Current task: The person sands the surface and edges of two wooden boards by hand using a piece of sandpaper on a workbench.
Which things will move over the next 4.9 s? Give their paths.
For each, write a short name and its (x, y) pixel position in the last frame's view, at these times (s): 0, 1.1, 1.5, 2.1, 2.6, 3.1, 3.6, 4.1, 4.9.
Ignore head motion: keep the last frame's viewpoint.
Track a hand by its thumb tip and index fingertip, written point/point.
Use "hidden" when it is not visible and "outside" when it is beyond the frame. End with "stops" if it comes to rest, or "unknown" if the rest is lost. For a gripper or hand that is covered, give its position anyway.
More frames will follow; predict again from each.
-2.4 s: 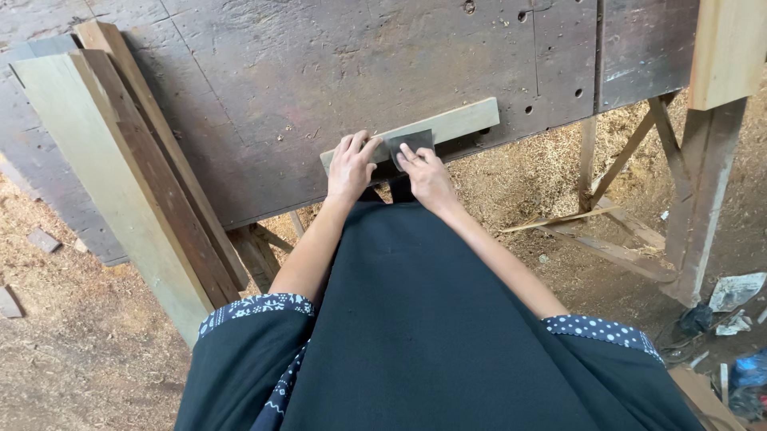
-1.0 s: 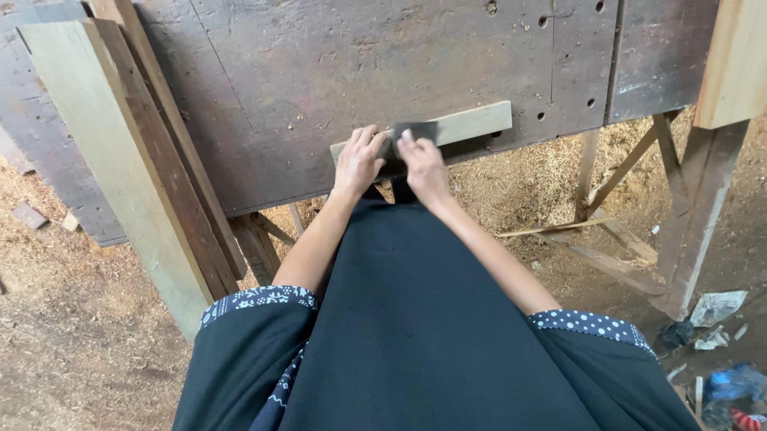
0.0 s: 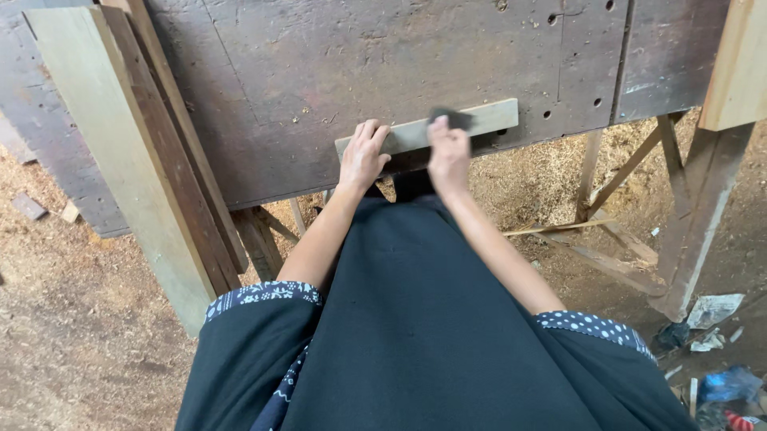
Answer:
small light wooden board: (425, 133) (426, 129) (424, 133) (420, 132) (412, 136) (411, 134) (413, 132) (405, 136) (395, 134)
dark piece of sandpaper: (449, 121) (469, 118) (427, 131) (493, 110) (446, 127) (438, 130) (437, 133) (493, 113) (465, 116)
left hand: (387, 160)/(387, 131) (383, 160)/(384, 129) (384, 160)/(386, 129) (372, 158)/(386, 128) (373, 162)/(384, 130) (371, 159)/(379, 126) (377, 156)/(384, 123) (378, 160)/(381, 125) (373, 160)/(372, 124)
right hand: (433, 135)/(429, 133) (448, 135)/(439, 134) (415, 147)/(409, 136) (472, 117)/(465, 114) (447, 138)/(432, 134) (433, 145)/(426, 139) (439, 146)/(431, 135) (476, 131)/(469, 120) (456, 140)/(448, 130)

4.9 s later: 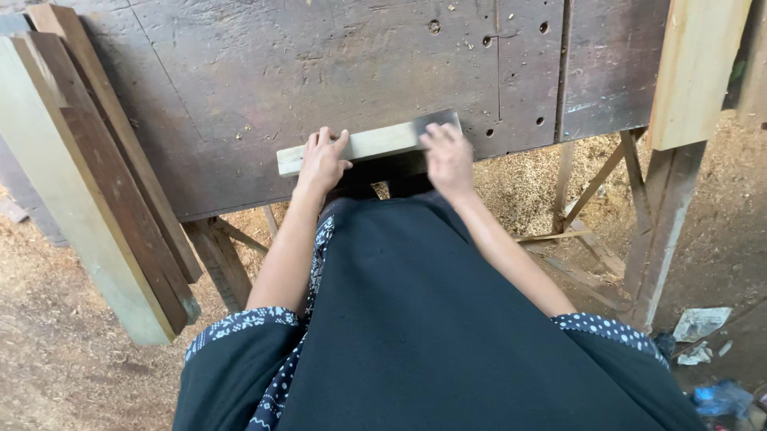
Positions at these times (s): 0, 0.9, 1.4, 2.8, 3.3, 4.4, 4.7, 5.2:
small light wooden board: (369, 142) (369, 127) (369, 128) (383, 134) (383, 140) (386, 126) stops
dark piece of sandpaper: (436, 126) (427, 111) (378, 126) (409, 125) (399, 132) (373, 123) (389, 113) (387, 122)
left hand: (347, 167)/(346, 132) (345, 142)/(344, 124) (338, 143)/(345, 122) (331, 159)/(337, 140) (333, 161)/(331, 142) (325, 148)/(323, 133) stops
right hand: (427, 150)/(420, 139) (410, 131)/(408, 119) (375, 144)/(371, 136) (396, 149)/(396, 141) (385, 147)/(385, 125) (381, 152)/(361, 123) (382, 133)/(372, 109) (381, 139)/(379, 113)

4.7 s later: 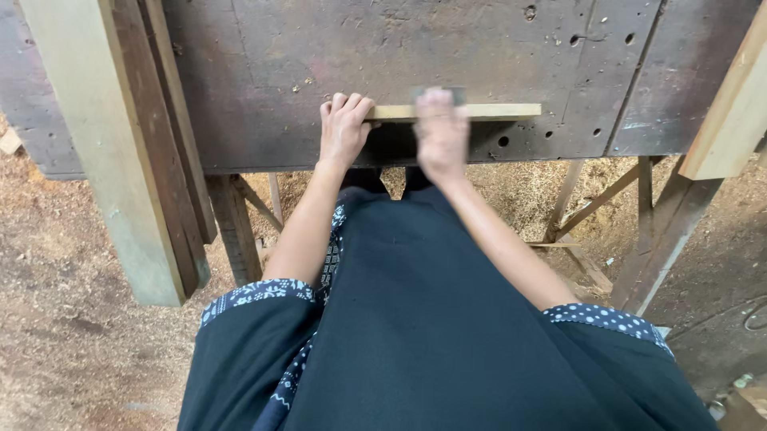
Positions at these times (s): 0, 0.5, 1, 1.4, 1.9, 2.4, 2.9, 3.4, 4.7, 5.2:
small light wooden board: (436, 111) (436, 114) (434, 115) (432, 111) (429, 113) (428, 118) (434, 120) (435, 121) (428, 124) (427, 124)
dark piece of sandpaper: (437, 103) (433, 111) (402, 112) (419, 113) (447, 110) (462, 125) (389, 126) (387, 122) (418, 126) (453, 124)
right hand: (426, 122)/(421, 95) (424, 128)/(427, 101) (400, 131)/(396, 102) (406, 133)/(404, 105) (429, 133)/(428, 115) (458, 140)/(459, 115) (393, 153)/(382, 118) (389, 150)/(377, 115) (416, 151)/(412, 122) (444, 147)/(440, 120)

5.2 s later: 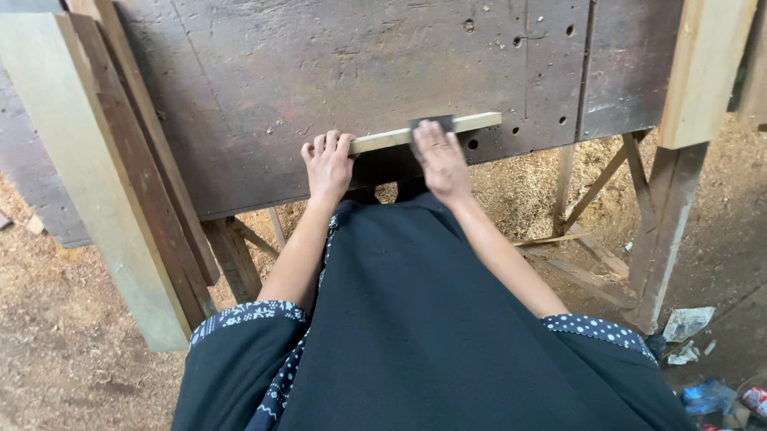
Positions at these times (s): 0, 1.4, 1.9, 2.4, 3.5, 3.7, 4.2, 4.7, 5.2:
dark piece of sandpaper: (431, 131) (464, 118) (416, 128) (443, 125) (398, 134) (476, 118) (402, 133) (416, 121) (442, 115)
right hand: (428, 154)/(418, 129) (444, 132)/(451, 108) (407, 154)/(401, 128) (433, 144)/(428, 126) (401, 149)/(401, 137) (453, 131)/(458, 109) (402, 149)/(396, 132) (414, 138)/(409, 127) (426, 125)/(425, 118)

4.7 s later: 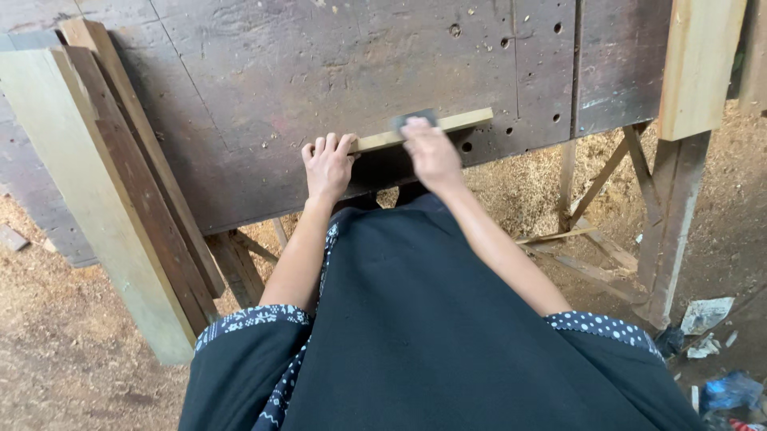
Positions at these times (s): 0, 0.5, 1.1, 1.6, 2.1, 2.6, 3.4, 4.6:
dark piece of sandpaper: (416, 125) (442, 117) (402, 134) (391, 147) (433, 126) (440, 127) (438, 121) (439, 128)
right hand: (414, 141)/(409, 131) (426, 128)/(425, 121) (407, 155)/(396, 138) (394, 171)/(383, 155) (428, 146)/(419, 126) (426, 147)/(425, 124) (430, 140)/(427, 117) (427, 145)/(423, 125)

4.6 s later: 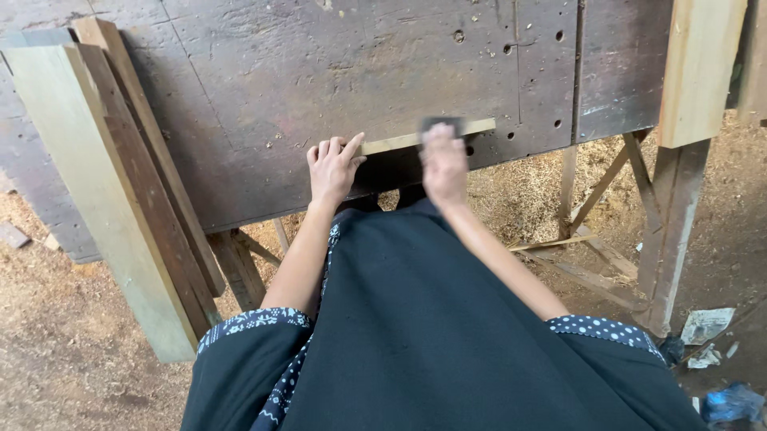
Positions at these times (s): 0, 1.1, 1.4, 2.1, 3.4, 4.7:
dark piece of sandpaper: (440, 131) (463, 118) (427, 125) (423, 128) (361, 150) (437, 134)
left hand: (362, 159)/(360, 134) (356, 156)/(355, 141) (358, 157)/(358, 132) (358, 166)/(361, 144) (331, 168)/(332, 140) (351, 180)/(346, 145)
right hand: (427, 147)/(424, 127) (450, 133)/(451, 118) (424, 150)/(418, 134) (419, 151)/(411, 131) (359, 171)/(345, 154) (422, 150)/(419, 130)

